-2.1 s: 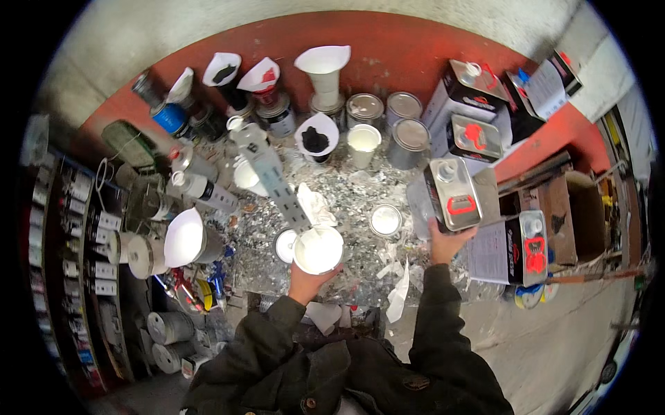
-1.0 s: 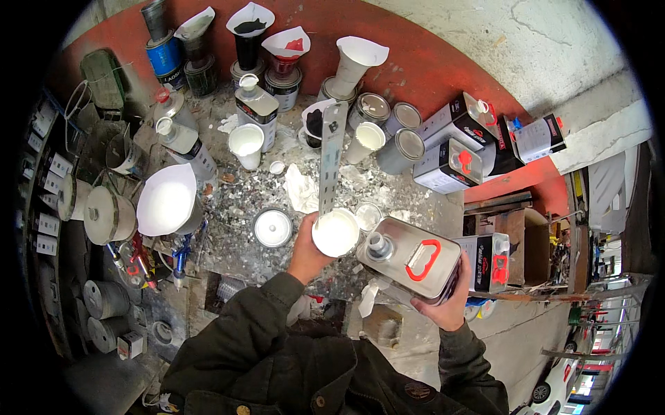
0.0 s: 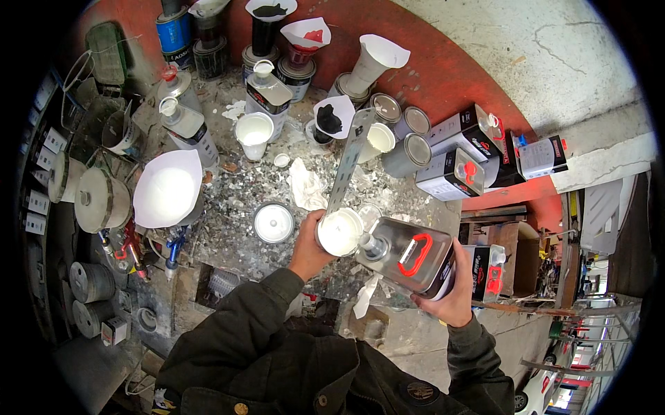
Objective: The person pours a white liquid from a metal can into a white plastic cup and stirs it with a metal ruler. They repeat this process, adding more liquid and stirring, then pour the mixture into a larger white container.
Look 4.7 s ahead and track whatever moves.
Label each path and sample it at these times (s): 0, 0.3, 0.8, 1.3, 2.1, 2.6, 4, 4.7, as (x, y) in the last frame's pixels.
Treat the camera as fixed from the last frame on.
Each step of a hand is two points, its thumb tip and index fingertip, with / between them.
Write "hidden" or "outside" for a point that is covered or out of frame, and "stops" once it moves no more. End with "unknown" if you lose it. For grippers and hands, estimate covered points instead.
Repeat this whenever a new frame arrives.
white plastic mixing cup: (340, 232) (340, 233) (340, 233) (338, 234) (337, 234) (337, 236) (289, 230) (297, 235)
metal ruler: (350, 162) (348, 163) (346, 163) (341, 162) (335, 156) (339, 164) (245, 143) (258, 144)
rectangular metal can with red handle: (408, 258) (407, 258) (407, 259) (406, 261) (404, 266) (407, 267) (412, 192) (428, 206)
left hand: (338, 248)/(325, 213) (341, 249)/(327, 213) (340, 249)/(326, 213) (345, 251)/(330, 215) (345, 258)/(329, 213) (345, 257)/(330, 215) (312, 255)/(302, 220) (320, 260)/(310, 224)
right hand: (418, 296)/(453, 239) (416, 296)/(452, 239) (418, 297)/(453, 238) (416, 299)/(452, 242) (409, 307)/(454, 256) (414, 305)/(450, 249) (412, 222)/(450, 197) (438, 239)/(463, 226)

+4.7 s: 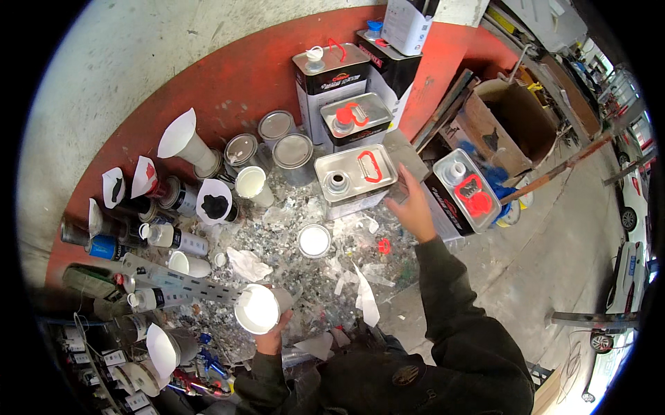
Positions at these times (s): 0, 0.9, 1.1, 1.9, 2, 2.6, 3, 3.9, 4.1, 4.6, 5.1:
white plastic mixing cup: (260, 309) (280, 329) (285, 334) (286, 330) (286, 331) (281, 336) (282, 336) (293, 332) (293, 332) (289, 332) (283, 315)
metal ruler: (179, 282) (212, 301) (216, 306) (220, 299) (220, 300) (221, 301) (219, 304) (224, 320) (237, 349) (249, 323) (275, 349)
red screw cap: (479, 204) (358, 166) (345, 167) (347, 166) (353, 165) (344, 165) (347, 165) (329, 184) stops
left hand: (291, 313)/(265, 291) (307, 337)/(276, 319) (309, 339)/(283, 323) (309, 336)/(279, 316) (309, 337)/(278, 316) (299, 336)/(270, 319) (304, 340)/(269, 322) (315, 347)/(282, 318) (316, 348)/(281, 316) (310, 350)/(276, 312) (308, 327)/(268, 303)
right hand: (388, 200)/(401, 164) (362, 178)/(360, 157) (355, 174)/(343, 160) (357, 167)/(351, 155) (357, 158)/(362, 147) (352, 174)/(347, 161) (351, 171)/(348, 150) (246, 349)/(242, 331) (253, 375)/(242, 366) (257, 355)/(261, 336) (269, 364)/(253, 354)

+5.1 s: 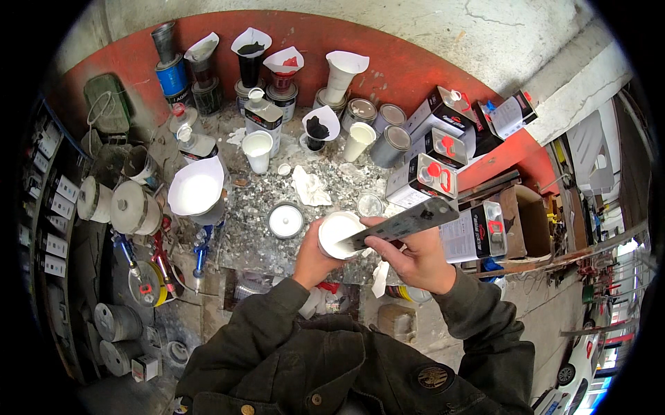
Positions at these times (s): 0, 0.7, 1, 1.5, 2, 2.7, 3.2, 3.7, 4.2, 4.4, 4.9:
white plastic mixing cup: (341, 236) (339, 230) (343, 232) (342, 231) (343, 232) (339, 228) (346, 231) (355, 238) (357, 242) (360, 253) (352, 248)
metal ruler: (400, 224) (400, 211) (406, 200) (403, 193) (408, 206) (397, 213) (435, 197) (402, 196) (461, 208) (440, 216) (411, 186)
left hand: (354, 257)/(334, 219) (352, 253)/(330, 213) (353, 253)/(330, 217) (347, 254)/(328, 214) (348, 249)/(328, 218) (353, 247)/(327, 213) (353, 252)/(333, 218) (360, 261)/(345, 219) (349, 272)/(357, 221) (340, 281)/(362, 238) (338, 278)/(355, 228)
right hand: (371, 242)/(366, 226) (373, 230)/(370, 213) (377, 224)/(374, 203) (379, 213)/(375, 195) (377, 228)/(374, 206) (368, 231)/(367, 206) (418, 202)/(428, 177) (374, 218)/(369, 184) (415, 240)/(407, 226) (393, 244)/(382, 235) (393, 215)/(390, 206)

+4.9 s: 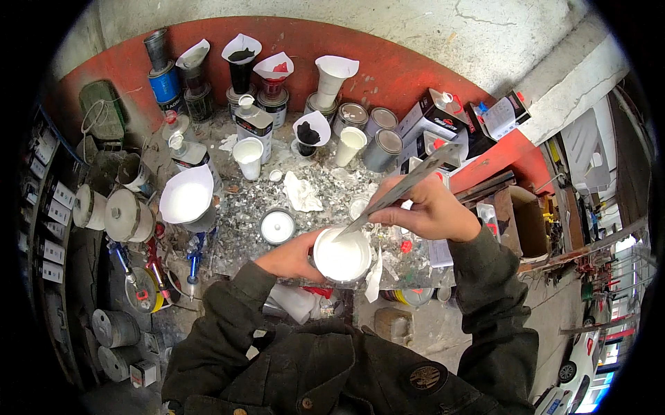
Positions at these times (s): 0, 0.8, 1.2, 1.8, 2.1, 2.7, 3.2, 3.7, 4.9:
white plastic mixing cup: (342, 254) (338, 230) (338, 232) (340, 237) (339, 235) (338, 236) (332, 232) stops
metal ruler: (397, 191) (408, 194) (403, 187) (423, 183) (399, 207) (404, 189) (417, 183) (393, 203) (395, 192)
left hand: (328, 283)/(345, 233) (345, 253)/(330, 214) (348, 257)/(332, 215) (348, 261)/(333, 220) (347, 259)/(330, 219) (344, 261)/(327, 218) stops
right hand: (380, 220)/(376, 212) (374, 217)/(371, 196) (377, 212)/(371, 194) (395, 204)/(392, 183) (370, 226)/(365, 208) (378, 210)/(376, 191) (391, 198)/(388, 179) (362, 225)/(356, 202) (368, 215)/(363, 192)

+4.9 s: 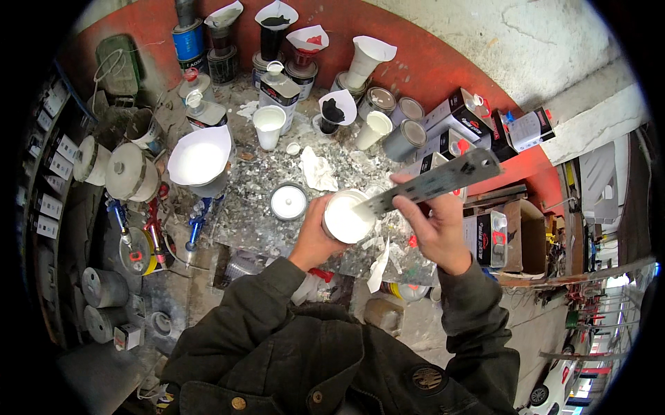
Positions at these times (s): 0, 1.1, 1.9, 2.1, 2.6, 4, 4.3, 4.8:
white plastic mixing cup: (348, 217) (349, 216) (348, 217) (349, 219) (353, 219) (363, 235) (359, 254) (342, 215)
metal ruler: (428, 185) (446, 182) (456, 181) (431, 190) (457, 210) (424, 224) (438, 219) (436, 192)
left hand: (353, 242)/(339, 199) (353, 239)/(339, 198) (352, 241)/(340, 197) (351, 241)/(339, 198) (356, 241)/(343, 202) (354, 265)/(365, 212) (338, 281)/(369, 238) (336, 250)/(346, 192)
right hand: (397, 204)/(395, 179) (416, 197)/(420, 168) (427, 192)/(432, 166) (401, 204)/(401, 180) (437, 213)/(457, 182) (402, 241)/(400, 223) (397, 242)/(386, 232) (405, 212)/(404, 206)

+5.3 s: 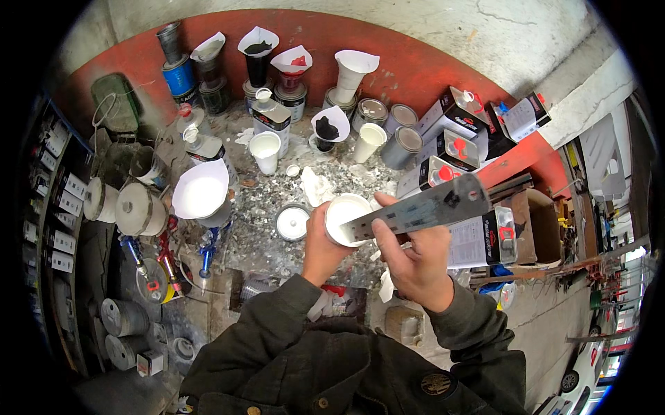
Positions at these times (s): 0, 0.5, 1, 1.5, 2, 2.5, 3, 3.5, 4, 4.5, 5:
metal ruler: (418, 212) (418, 189) (448, 181) (431, 207) (416, 212) (422, 188) (436, 181) (433, 201) (417, 221) (415, 206) (423, 187)
left hand: (363, 239)/(337, 204) (367, 247)/(339, 206) (367, 255)/(344, 214) (366, 254)/(341, 214) (370, 253)/(345, 213) (366, 252)/(342, 213) (363, 252)/(337, 214) stops
right hand: (379, 226)/(378, 199) (391, 214)/(388, 196) (408, 206)/(406, 180) (396, 228)/(394, 204) (385, 232)/(383, 212) (396, 211)/(393, 191) (408, 199)/(410, 177) (400, 220)/(401, 197) (385, 235)/(384, 213) (388, 223)/(385, 204) (398, 206)/(396, 180)

